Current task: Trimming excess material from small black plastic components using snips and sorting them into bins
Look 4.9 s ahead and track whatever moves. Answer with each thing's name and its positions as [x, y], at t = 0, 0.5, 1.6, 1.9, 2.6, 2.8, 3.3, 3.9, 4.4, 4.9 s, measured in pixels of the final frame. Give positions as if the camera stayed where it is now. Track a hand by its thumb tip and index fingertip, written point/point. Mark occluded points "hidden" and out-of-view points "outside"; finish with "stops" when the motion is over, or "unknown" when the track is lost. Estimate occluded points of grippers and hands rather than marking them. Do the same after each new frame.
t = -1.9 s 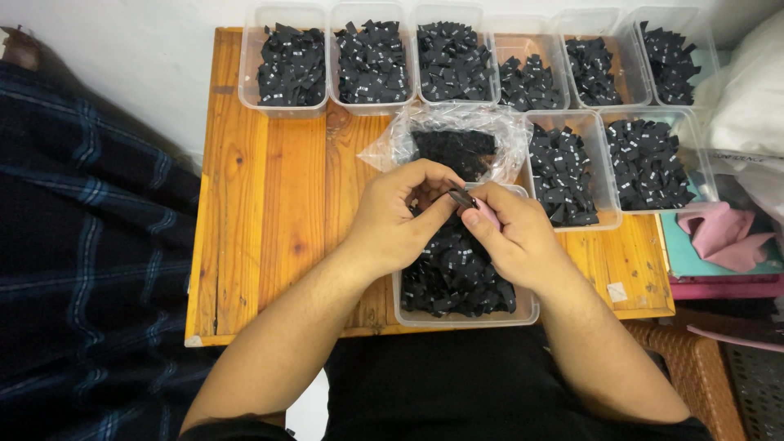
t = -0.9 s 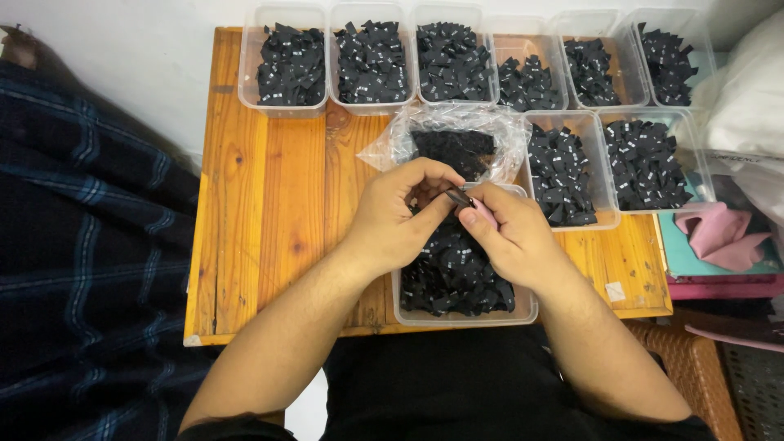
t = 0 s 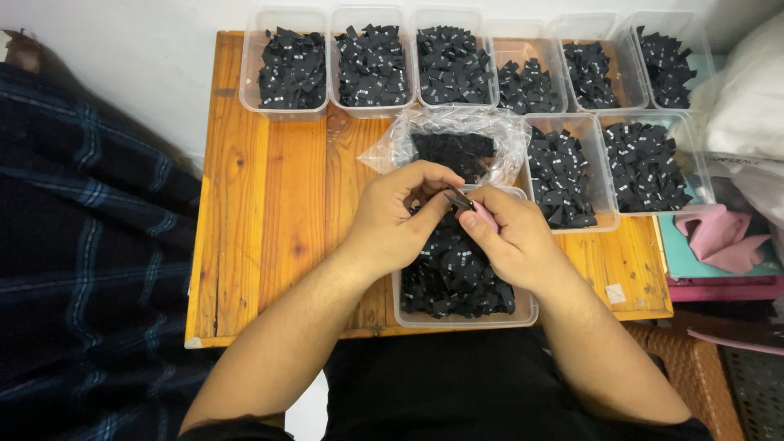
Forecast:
pink-handled thread snips: [478, 209] [478, 210] [478, 210] [478, 211] [477, 210] [477, 211] [492, 204] [497, 206] [503, 205] [507, 205]
small black label: [446, 194] [446, 193] [447, 194] [447, 195] [448, 196] [447, 196] [467, 195] [469, 201] stops
left hand: [452, 192]/[461, 183] [451, 193]/[460, 184] [454, 194]/[463, 186] [456, 194]/[462, 186] [455, 193]/[464, 186] [454, 193]/[463, 186] [464, 202]/[467, 187] [468, 211]/[469, 193] [467, 206]/[471, 202] [465, 212]/[464, 191]
right hand: [464, 207]/[461, 211] [462, 208]/[462, 212] [463, 207]/[463, 211] [463, 208]/[462, 210] [461, 210]/[461, 212] [459, 210]/[459, 210] [468, 208]/[470, 199] [473, 210]/[473, 204] [479, 204]/[479, 204] [482, 210]/[481, 203]

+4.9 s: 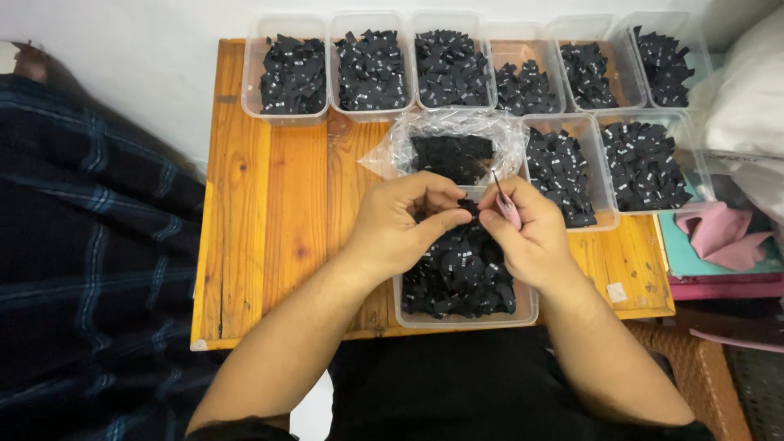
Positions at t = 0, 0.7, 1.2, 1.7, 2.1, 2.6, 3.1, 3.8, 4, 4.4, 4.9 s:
pink-handled thread snips: [506, 206] [509, 209] [508, 210] [488, 200] [472, 198] stops
small black label: [469, 207] [473, 211] [474, 210] [445, 180] [439, 173] stops
left hand: [464, 213]/[463, 193] [466, 217]/[467, 197] [471, 213]/[475, 208] [448, 182]/[453, 173] [438, 176]/[443, 166] stops
right hand: [481, 211]/[480, 204] [480, 215]/[481, 207] [477, 214]/[479, 209] [494, 203]/[468, 208] [474, 200]/[466, 204] stops

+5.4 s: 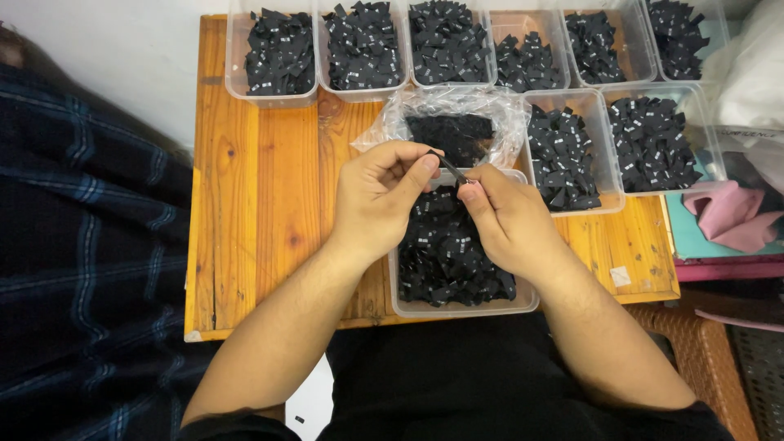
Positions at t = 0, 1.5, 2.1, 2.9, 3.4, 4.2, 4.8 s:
pink-handled thread snips: [467, 181] [468, 182] [468, 183] [476, 176] [485, 174] [487, 218] [488, 222]
small black label: [432, 152] [434, 155] [434, 157] [435, 157] [422, 178] [461, 211] hidden
left hand: [431, 159]/[437, 156] [433, 158]/[437, 153] [436, 161]/[438, 156] [434, 163]/[444, 147] [417, 163]/[443, 148] [449, 211]/[452, 127] [464, 256]/[471, 163]
right hand: [467, 184]/[459, 190] [469, 186]/[460, 192] [468, 184]/[461, 189] [480, 177]/[467, 183] [492, 177]/[473, 189] [453, 223]/[444, 190] [458, 236]/[461, 236]

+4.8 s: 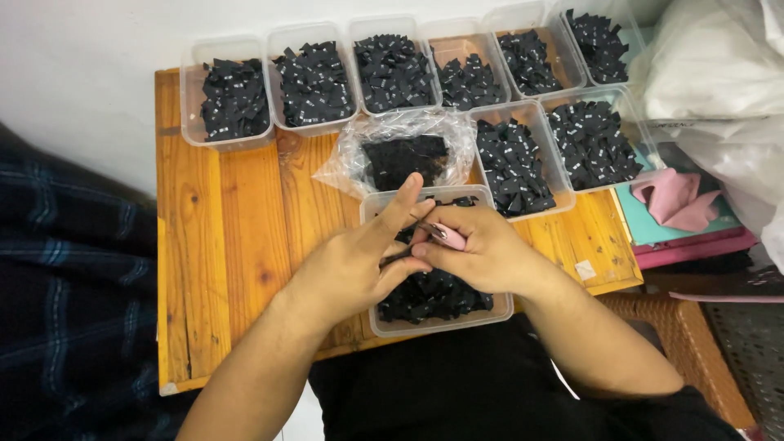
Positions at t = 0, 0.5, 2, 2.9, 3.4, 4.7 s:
pink-handled thread snips: [445, 235] [497, 218] [582, 197] [537, 234] [504, 260] [490, 258]
small black label: hidden hidden hidden [428, 251] [450, 269] [446, 247]
left hand: [424, 270]/[414, 182] [423, 286]/[422, 196] [383, 249]/[406, 246] [428, 264]/[421, 225] [444, 278]/[444, 243] [445, 253]/[440, 241]
right hand: [418, 251]/[422, 251] [470, 230]/[471, 232] [551, 193]/[544, 172] [511, 244]/[497, 229] [460, 268]/[462, 263] [450, 259]/[451, 259]

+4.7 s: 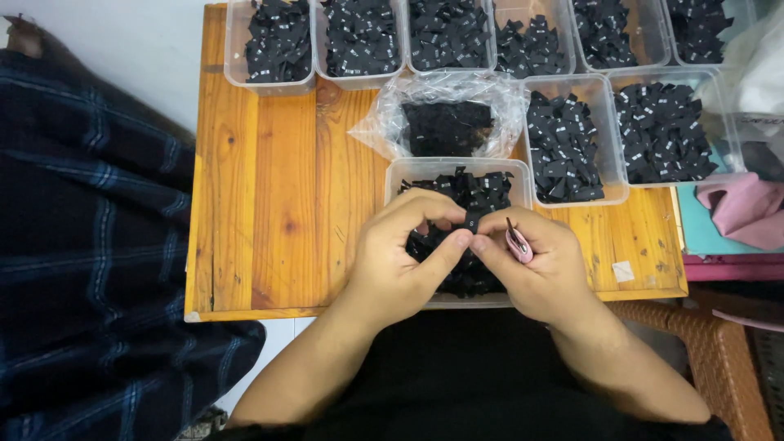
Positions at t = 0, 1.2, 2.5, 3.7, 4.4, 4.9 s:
pink-handled thread snips: [518, 243] [531, 228] [522, 233] [523, 231] stops
small black label: [472, 224] [478, 233] [471, 236] [472, 235] [478, 238] [476, 242]
left hand: [469, 230]/[466, 216] [465, 234]/[467, 236] [471, 239]/[471, 244] [472, 242]/[471, 245] [472, 244]/[474, 247] [472, 251]/[470, 254]
right hand: [474, 237]/[475, 237] [492, 221]/[484, 221] [474, 231]/[478, 225] [474, 231]/[479, 223] [481, 224]/[485, 222] [480, 226]/[484, 224]

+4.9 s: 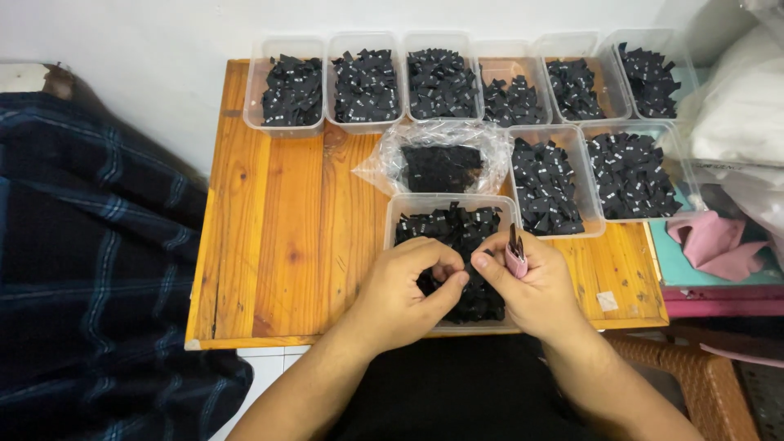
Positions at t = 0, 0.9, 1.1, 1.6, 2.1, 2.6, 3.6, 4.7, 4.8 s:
pink-handled thread snips: [516, 257] [523, 256] [524, 254] [503, 268] [507, 266] [501, 267] [508, 266] [479, 253] [479, 256]
small black label: [469, 266] [472, 267] [472, 267] [460, 267] [461, 275] [453, 267] [458, 261] [437, 241] [434, 243]
left hand: [466, 273]/[464, 275] [463, 273]/[458, 278] [462, 275]/[458, 275] [461, 271]/[454, 277] [456, 279]/[451, 285] [440, 269]/[439, 275] [453, 258]/[450, 258] [429, 244]/[422, 236] [429, 246]/[419, 239]
right hand: [472, 253]/[476, 251] [484, 254]/[484, 259] [485, 254]/[485, 259] [466, 270]/[460, 262] [468, 270]/[471, 272] [464, 274]/[467, 274] [468, 270]/[472, 263] [470, 256]/[460, 255] [468, 263]/[463, 255]

